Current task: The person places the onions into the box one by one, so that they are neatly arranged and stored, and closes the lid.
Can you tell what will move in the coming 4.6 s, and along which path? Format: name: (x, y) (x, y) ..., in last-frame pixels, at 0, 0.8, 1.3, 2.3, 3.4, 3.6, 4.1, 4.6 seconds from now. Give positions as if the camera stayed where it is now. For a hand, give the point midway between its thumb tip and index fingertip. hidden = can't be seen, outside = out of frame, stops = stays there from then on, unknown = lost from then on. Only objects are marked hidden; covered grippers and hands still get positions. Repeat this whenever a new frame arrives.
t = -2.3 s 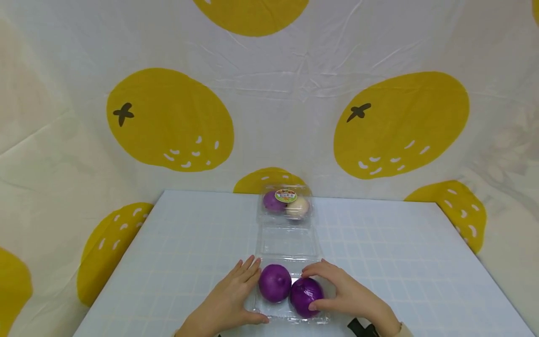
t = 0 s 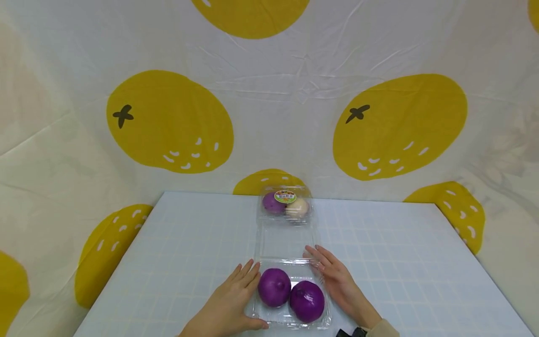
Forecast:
right hand: (319, 258) (317, 261) (317, 263) (317, 254) (321, 225) (326, 220) (330, 233) (333, 252)

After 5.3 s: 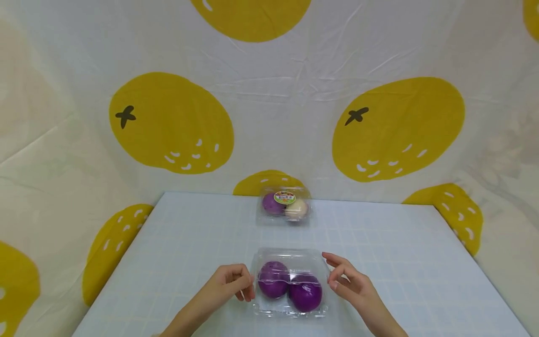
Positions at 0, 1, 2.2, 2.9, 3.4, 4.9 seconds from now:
left hand: (250, 288) (246, 309) (260, 321) (261, 320) (262, 319) (261, 314)
right hand: (332, 286) (325, 295) (324, 321) (324, 322) (325, 323) (324, 315)

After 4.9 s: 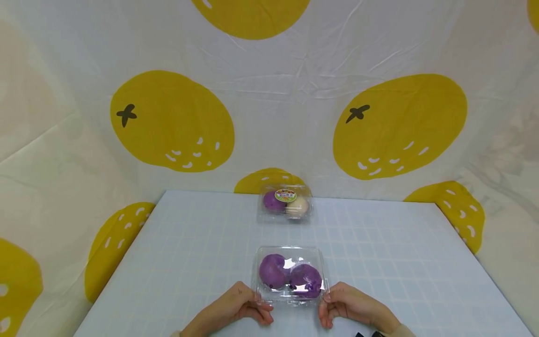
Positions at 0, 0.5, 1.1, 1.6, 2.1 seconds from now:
clear plastic clamshell box: (291, 276) (290, 267) (289, 255) (289, 247) (289, 246)
dark glossy purple onion: (306, 282) (304, 273) (303, 260) (302, 252) (302, 251)
lighter purple onion: (275, 271) (275, 262) (274, 251) (274, 243) (275, 243)
left hand: (262, 311) (264, 299) (265, 283) (265, 273) (266, 272)
right hand: (325, 312) (321, 301) (318, 285) (316, 276) (317, 275)

